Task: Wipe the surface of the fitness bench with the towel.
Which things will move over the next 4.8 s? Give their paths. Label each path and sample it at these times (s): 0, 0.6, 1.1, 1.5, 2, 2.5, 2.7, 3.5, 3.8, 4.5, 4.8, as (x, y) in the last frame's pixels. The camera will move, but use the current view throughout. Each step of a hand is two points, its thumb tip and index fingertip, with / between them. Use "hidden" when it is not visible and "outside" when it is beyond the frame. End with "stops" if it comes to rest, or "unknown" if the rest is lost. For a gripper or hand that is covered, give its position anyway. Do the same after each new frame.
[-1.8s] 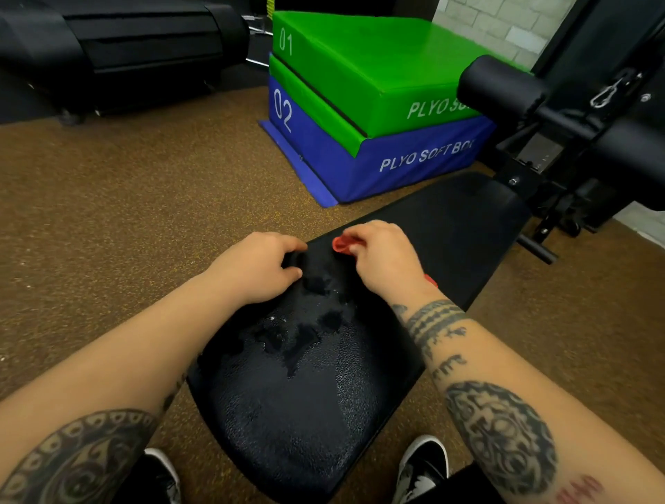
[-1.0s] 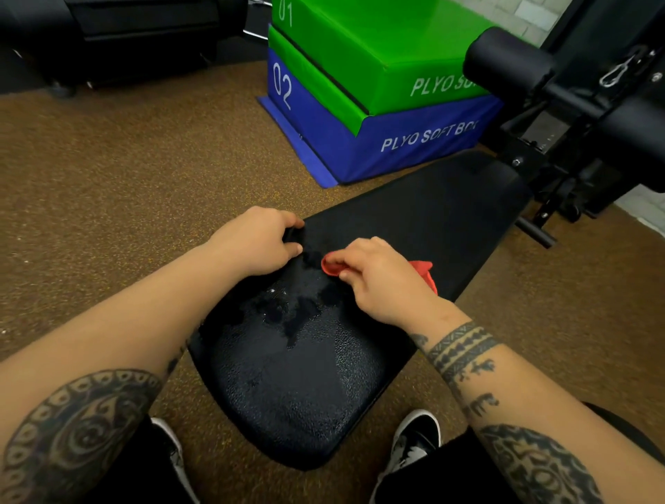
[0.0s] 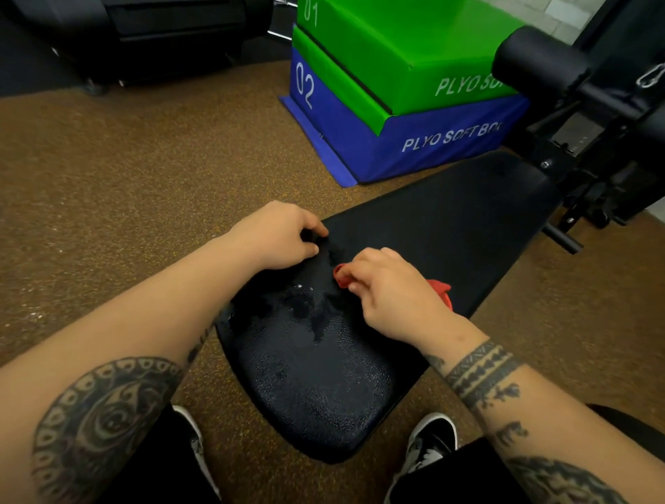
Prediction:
red towel: (390, 286) (375, 278) (343, 288) (305, 316) (327, 287) (326, 233) (300, 225) (226, 277) (257, 376) (308, 314) (361, 381)
left hand: (316, 248)/(329, 232) (284, 241)/(296, 226) (269, 251)/(282, 230) (261, 254)/(272, 236) (268, 238)/(276, 227) (254, 215)/(266, 209) (240, 194)/(251, 188) (250, 203)/(261, 200) (267, 218)/(279, 212) (295, 235)/(309, 227) (340, 245)/(352, 227)
right hand: (352, 285)/(340, 282) (359, 233)/(359, 220) (323, 240)/(312, 234) (261, 335)/(248, 328) (322, 227)/(320, 222) (305, 258)/(322, 230) (298, 264)/(280, 242) (257, 302)/(228, 296) (302, 367)/(272, 369) (330, 338)/(313, 323) (389, 382)/(365, 370)

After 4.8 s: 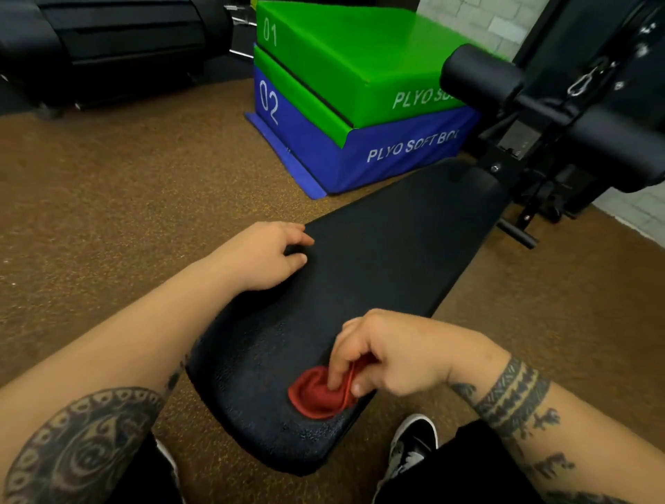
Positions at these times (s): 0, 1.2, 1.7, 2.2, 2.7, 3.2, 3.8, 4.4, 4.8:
red towel: (325, 389) (472, 317) (490, 240) (512, 204) (466, 218) (479, 202) (469, 205) (389, 223) (430, 204)
left hand: (302, 258)/(313, 239) (412, 246)/(423, 243) (489, 199)/(485, 202) (481, 181)/(493, 180) (469, 176)/(466, 190) (451, 198)/(466, 161) (443, 187)/(437, 178) (332, 190)/(335, 187) (408, 175)/(395, 170)
right hand: (352, 387)/(329, 378) (472, 311)/(447, 298) (499, 219)/(494, 213) (576, 171)/(564, 185) (491, 185)/(486, 175) (539, 166)/(529, 150) (520, 153)/(534, 141) (333, 226)/(337, 200) (383, 205)/(385, 175)

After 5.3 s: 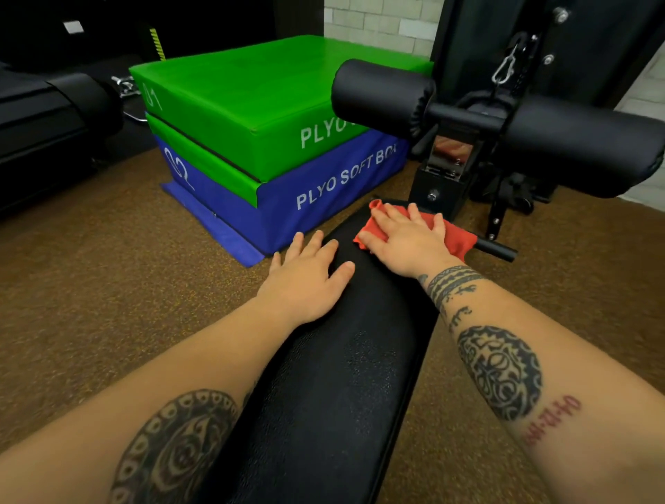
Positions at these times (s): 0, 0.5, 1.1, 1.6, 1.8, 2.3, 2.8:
red towel: (418, 231) (435, 268) (354, 453) (340, 467) (390, 412) (579, 132) (597, 115)
left hand: (350, 263)/(334, 238) (368, 280)/(357, 251) (289, 403)/(309, 370) (316, 386)/(339, 372) (402, 376)/(394, 341) (567, 83)/(562, 88) (589, 98)/(594, 84)
right hand: (361, 233)/(374, 206) (416, 269)/(425, 248) outside/(250, 446) (470, 320)/(324, 367) (390, 373)/(401, 334) (618, 103)/(621, 89) (600, 116)/(599, 89)

